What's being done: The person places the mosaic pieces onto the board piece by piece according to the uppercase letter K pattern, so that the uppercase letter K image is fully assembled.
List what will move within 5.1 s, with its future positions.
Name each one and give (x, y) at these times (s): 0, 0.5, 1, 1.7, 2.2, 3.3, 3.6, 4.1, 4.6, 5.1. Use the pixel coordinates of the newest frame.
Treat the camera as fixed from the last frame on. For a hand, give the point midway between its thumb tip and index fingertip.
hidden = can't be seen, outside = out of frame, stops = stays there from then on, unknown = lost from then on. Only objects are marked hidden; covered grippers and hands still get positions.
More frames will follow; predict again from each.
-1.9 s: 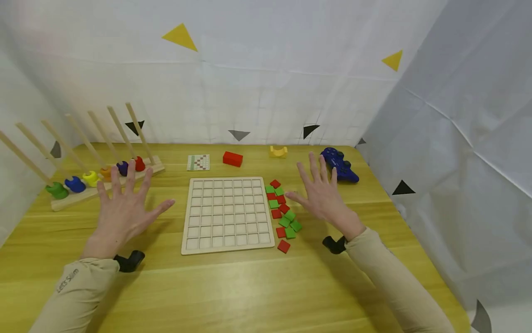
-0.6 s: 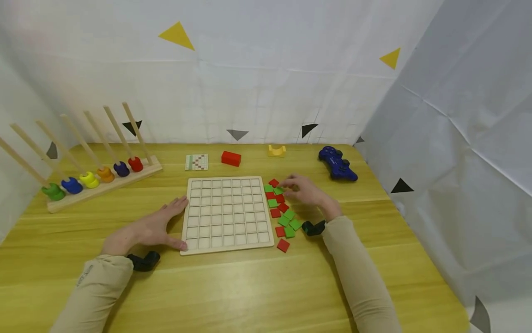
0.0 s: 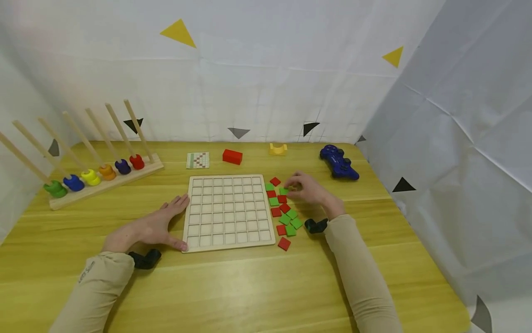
green square mosaic tile: (283, 191) (286, 191) (286, 190) (273, 181) (228, 178) (207, 182) stops
right hand: (291, 192) (295, 192) (295, 190) (281, 181) (237, 180) (216, 182) (215, 183) (216, 183) (215, 182) (224, 173)

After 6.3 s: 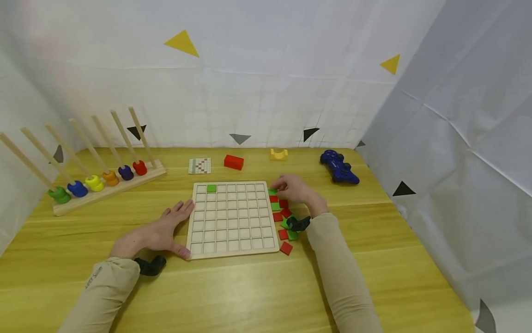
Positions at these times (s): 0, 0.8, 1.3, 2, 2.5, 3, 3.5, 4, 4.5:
green square mosaic tile: (273, 192) (273, 193) (275, 192) (275, 192) (275, 189) (274, 187) (268, 183) (242, 185) (216, 190)
right hand: (279, 192) (281, 191) (282, 192) (284, 193) (284, 190) (282, 186) (277, 184) (250, 187) (223, 191)

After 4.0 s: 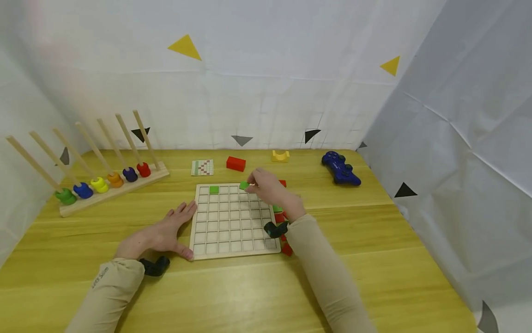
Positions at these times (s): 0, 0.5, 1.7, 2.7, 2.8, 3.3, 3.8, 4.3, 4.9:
green square mosaic tile: (244, 186) (218, 191) (213, 197) stops
right hand: (252, 188) (226, 192) (221, 200) (221, 199) (221, 199) (227, 191) (265, 194) (285, 203) (284, 208)

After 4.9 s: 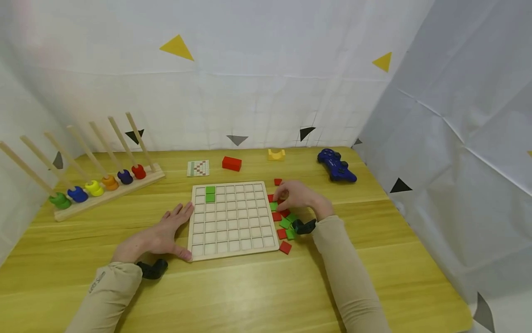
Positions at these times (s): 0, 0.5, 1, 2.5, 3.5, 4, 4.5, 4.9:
green square mosaic tile: (274, 206) (274, 205) (273, 203) (271, 194) (253, 190) (217, 198) (209, 207) (209, 207)
right hand: (281, 207) (280, 207) (279, 205) (276, 194) (258, 192) (224, 200) (214, 208) (215, 209)

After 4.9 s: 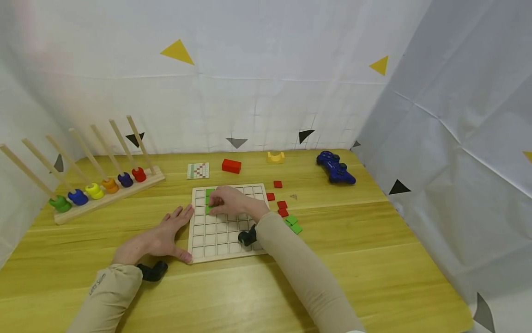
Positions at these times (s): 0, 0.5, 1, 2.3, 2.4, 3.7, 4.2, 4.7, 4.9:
right hand: (215, 211) (216, 211) (216, 211) (229, 208) (238, 207) (299, 219) (305, 217) stops

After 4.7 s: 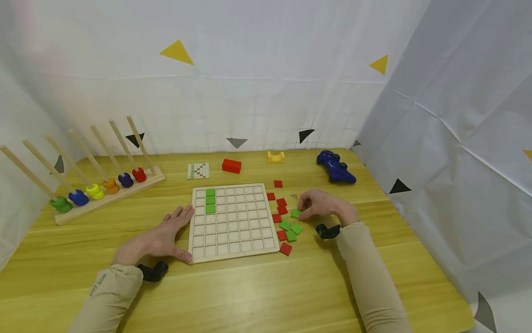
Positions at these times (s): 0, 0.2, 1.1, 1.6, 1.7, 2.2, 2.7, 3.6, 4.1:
green square mosaic tile: (295, 214) (294, 211) (293, 198) (280, 198) (271, 200) (221, 213) (209, 219) stops
right hand: (304, 215) (304, 214) (301, 201) (289, 200) (279, 202) (231, 215) (218, 220) stops

